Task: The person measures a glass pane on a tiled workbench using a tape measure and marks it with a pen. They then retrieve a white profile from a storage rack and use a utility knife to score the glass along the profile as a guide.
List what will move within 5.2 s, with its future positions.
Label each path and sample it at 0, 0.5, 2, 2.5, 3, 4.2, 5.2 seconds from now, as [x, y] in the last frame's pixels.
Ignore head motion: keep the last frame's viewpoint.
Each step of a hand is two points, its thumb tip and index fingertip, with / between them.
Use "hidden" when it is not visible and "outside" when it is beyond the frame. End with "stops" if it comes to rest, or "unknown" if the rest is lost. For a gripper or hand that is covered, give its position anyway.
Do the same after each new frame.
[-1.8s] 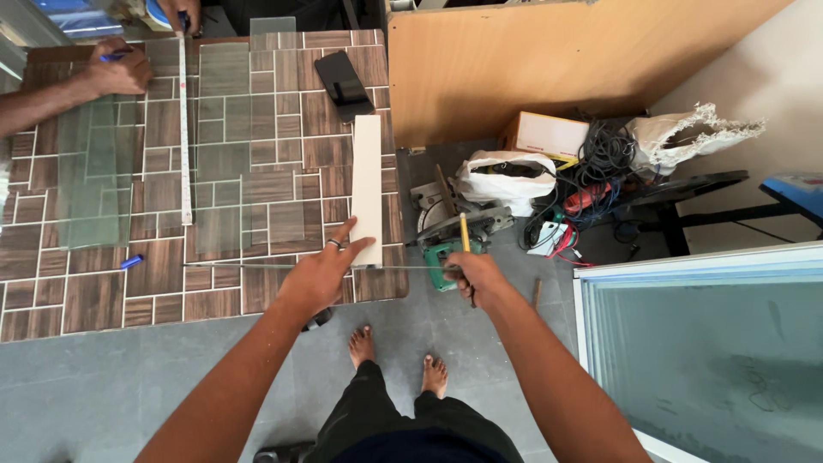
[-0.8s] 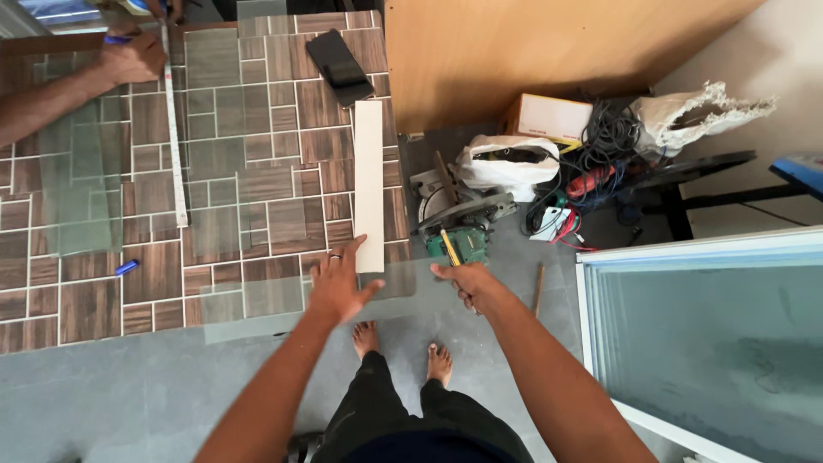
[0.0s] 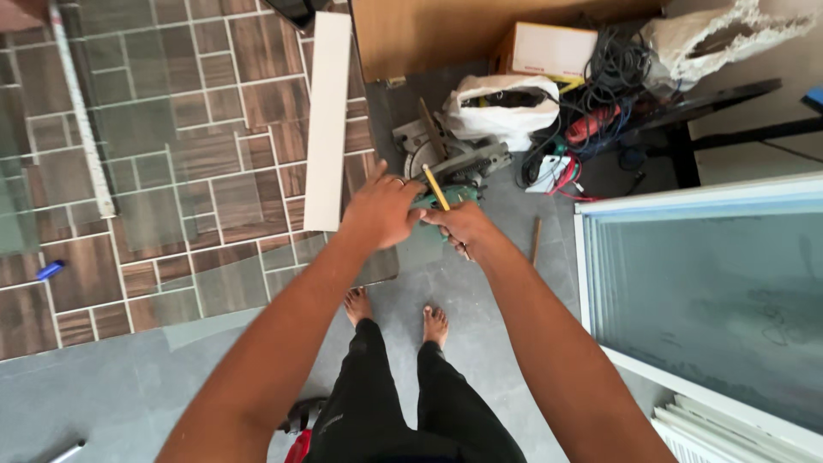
long clear glass strip: [309, 273] [300, 276] [299, 273] [299, 273] [299, 273] [301, 245] [306, 261]
yellow-handled glass cutter: [441, 197] [440, 278] [431, 277] [422, 259] [449, 246] [443, 186] [451, 180]
left hand: [424, 209]/[425, 180] [417, 207]/[405, 213] [418, 200]/[406, 205] [417, 197]/[406, 204] [420, 192]/[419, 179] [370, 224]/[376, 196] [420, 197]/[408, 188]
right hand: [411, 209]/[439, 227] [443, 290]/[434, 288] [433, 295]/[426, 292] [422, 273]/[413, 268] [433, 262]/[435, 252] [427, 199]/[434, 199] [449, 186]/[446, 195]

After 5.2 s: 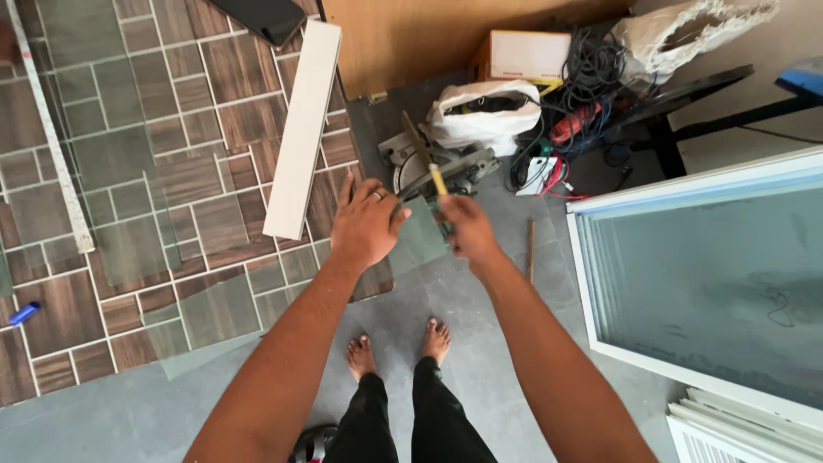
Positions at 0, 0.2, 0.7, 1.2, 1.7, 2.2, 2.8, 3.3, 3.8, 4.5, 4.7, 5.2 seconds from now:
yellow-handled glass cutter: [441, 189] [456, 257] [423, 281] [427, 280] [424, 277] [422, 277] [417, 263] [413, 258] [417, 254] [410, 251] [410, 250] [424, 272]
right hand: [440, 195]/[438, 205] [446, 260]/[446, 268] [415, 284]/[422, 300] [418, 285]/[426, 299] [419, 288]/[421, 297] [415, 288]/[414, 292] [408, 274]/[406, 277] [405, 266]/[403, 271] [409, 263]/[405, 264] [397, 255]/[395, 248] [400, 257]/[399, 249] [414, 281]/[418, 283]

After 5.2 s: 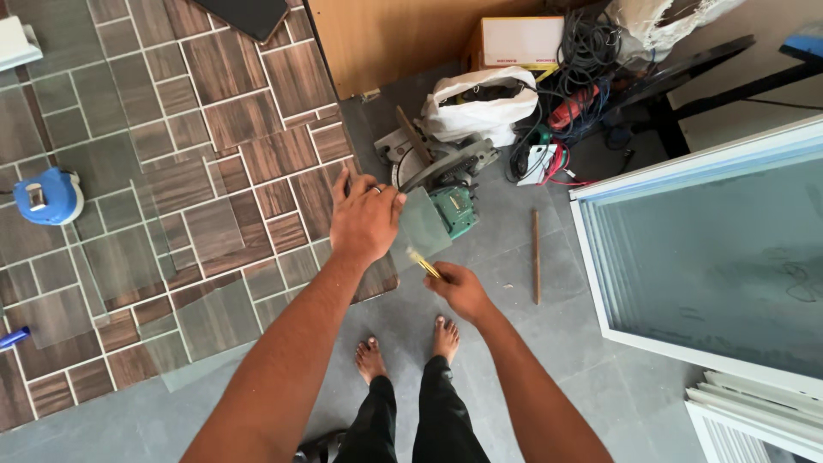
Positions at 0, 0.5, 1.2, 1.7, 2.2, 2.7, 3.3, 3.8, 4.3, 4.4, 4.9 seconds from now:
long clear glass strip: [294, 288] [294, 288] [303, 288] [306, 286] [307, 285] [303, 286] [274, 281] [274, 281] [276, 280] [275, 278] [281, 275]
yellow-handled glass cutter: [428, 268] [431, 271] [438, 200] [430, 195] [431, 194] [443, 196] [437, 226] [432, 208] [435, 206] [435, 205] [434, 271]
left hand: [403, 198]/[394, 199] [403, 196]/[394, 198] [383, 201]/[378, 177] [372, 211]/[351, 177] [373, 211]/[353, 178] [375, 209]/[356, 178] [380, 220]/[372, 181] [380, 216]/[380, 186] [382, 217]/[381, 202] [382, 216]/[382, 202] [397, 202]/[385, 188]
right hand: [419, 277]/[423, 280] [424, 283]/[426, 284] [416, 212]/[423, 227] [408, 220]/[416, 225] [409, 219]/[416, 223] [437, 199]/[429, 216] [418, 246]/[423, 250] [411, 223]/[417, 234] [414, 223]/[418, 232] [414, 223]/[418, 232] [434, 284]/[431, 277]

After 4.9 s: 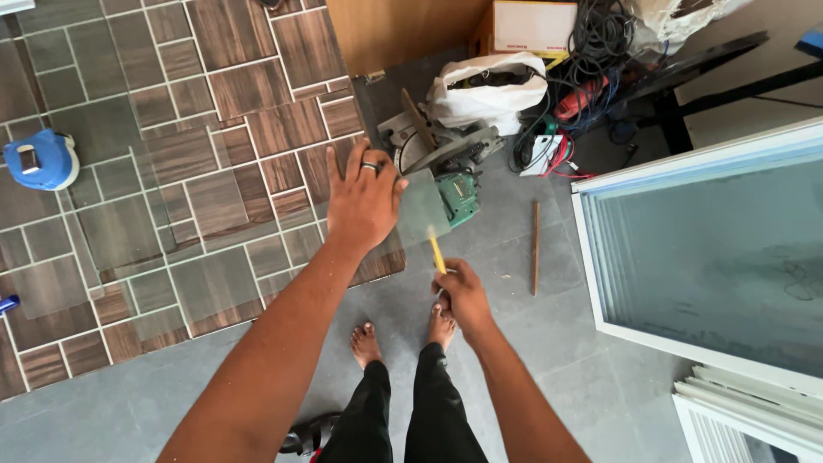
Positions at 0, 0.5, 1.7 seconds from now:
yellow-handled glass cutter: [438, 256] [419, 259] [420, 262]
right hand: [438, 270]/[434, 262] [423, 268]/[412, 269] [425, 272]/[412, 274]

